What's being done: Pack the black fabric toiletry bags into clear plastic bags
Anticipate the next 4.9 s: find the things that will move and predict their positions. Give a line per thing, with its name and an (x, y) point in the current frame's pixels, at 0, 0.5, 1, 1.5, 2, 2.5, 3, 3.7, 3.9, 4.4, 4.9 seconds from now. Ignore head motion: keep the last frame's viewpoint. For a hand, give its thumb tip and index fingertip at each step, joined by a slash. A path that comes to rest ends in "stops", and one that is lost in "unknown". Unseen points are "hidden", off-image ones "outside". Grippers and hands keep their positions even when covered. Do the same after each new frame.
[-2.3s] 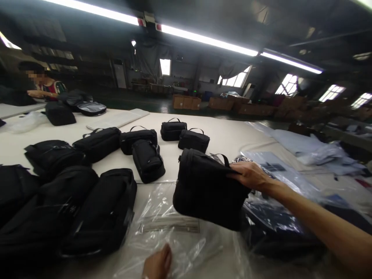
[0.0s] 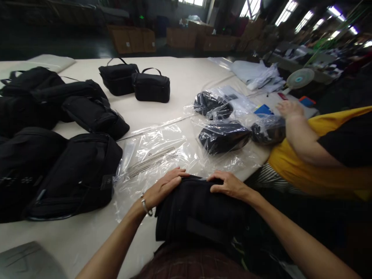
black fabric toiletry bag: (201, 213) (200, 211) (203, 201) (200, 209) (199, 200) (196, 204) (198, 209) (200, 209) (203, 201) (190, 214) (194, 207)
left hand: (182, 181)/(188, 177) (165, 169)/(173, 173) (176, 179)/(176, 174) (177, 180)/(176, 179) (156, 175)/(161, 172) (160, 179)/(166, 176) (178, 177)/(185, 176) (152, 193)/(153, 191) (164, 201)/(167, 192) (157, 199)/(160, 194) unknown
right hand: (209, 189)/(208, 185) (237, 184)/(227, 181) (236, 191)/(230, 185) (237, 199)/(230, 191) (225, 188)/(221, 173) (209, 191)/(199, 180) unknown

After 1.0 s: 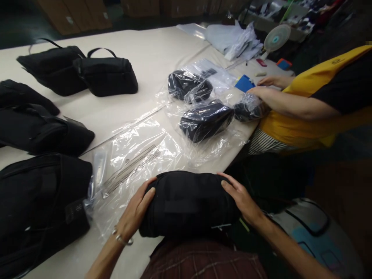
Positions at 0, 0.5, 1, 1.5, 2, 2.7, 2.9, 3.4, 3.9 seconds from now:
black fabric toiletry bag: (189, 204) (187, 214) (183, 207) (180, 213) (187, 210) (190, 209) (190, 202) (174, 229) (180, 214)
left hand: (153, 190)/(156, 180) (156, 190)/(157, 186) (128, 192)/(138, 183) (134, 196)/(143, 187) (162, 180)/(170, 176) (127, 214)/(133, 206) (144, 219)/(148, 204) (137, 216)/(142, 207) unknown
right hand: (222, 183)/(217, 175) (225, 191)/(218, 182) (210, 186)/(205, 168) (191, 197)/(181, 183) unknown

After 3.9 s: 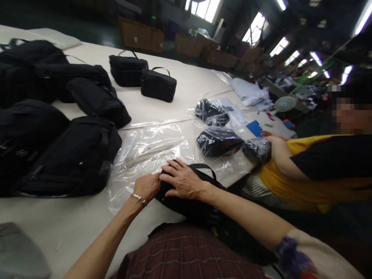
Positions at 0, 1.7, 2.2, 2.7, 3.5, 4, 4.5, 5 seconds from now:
black fabric toiletry bag: (192, 198) (223, 177) (236, 166) (254, 153) (217, 153) (216, 145) (208, 153) (199, 159)
right hand: (166, 199)/(159, 177) (225, 192)/(212, 169) (211, 185)/(204, 176) (211, 157)/(210, 160) (203, 163)/(199, 159) (205, 155)/(202, 153) (199, 159)/(197, 159) (190, 166)/(189, 167)

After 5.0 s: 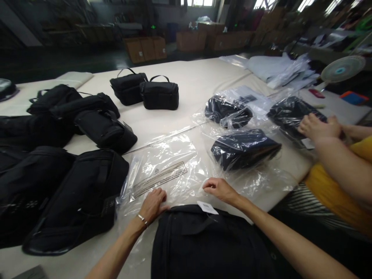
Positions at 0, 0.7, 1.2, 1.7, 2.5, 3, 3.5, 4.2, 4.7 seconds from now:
clear plastic bag: (162, 174) (164, 169) (168, 163) (156, 151) (177, 147) (185, 153) (204, 160) (208, 155) (206, 153)
left hand: (168, 204)/(165, 201) (184, 167)/(179, 151) unknown
right hand: (205, 190)/(204, 191) (188, 153)/(188, 154) (208, 154)/(206, 152) (216, 167)/(216, 154) (210, 134)/(206, 129) (226, 161)/(226, 160) (251, 174)/(256, 180) (258, 166)/(258, 167) (258, 166)/(256, 169)

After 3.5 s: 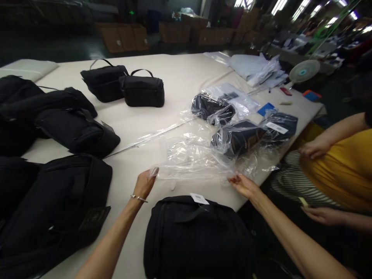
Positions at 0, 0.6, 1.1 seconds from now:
clear plastic bag: (192, 159) (196, 153) (192, 151)
left hand: (157, 166)/(155, 173) (175, 179)/(171, 178) (153, 193)/(149, 194)
right hand: (235, 167)/(239, 172) (241, 160)/(240, 162) (241, 160)/(239, 164)

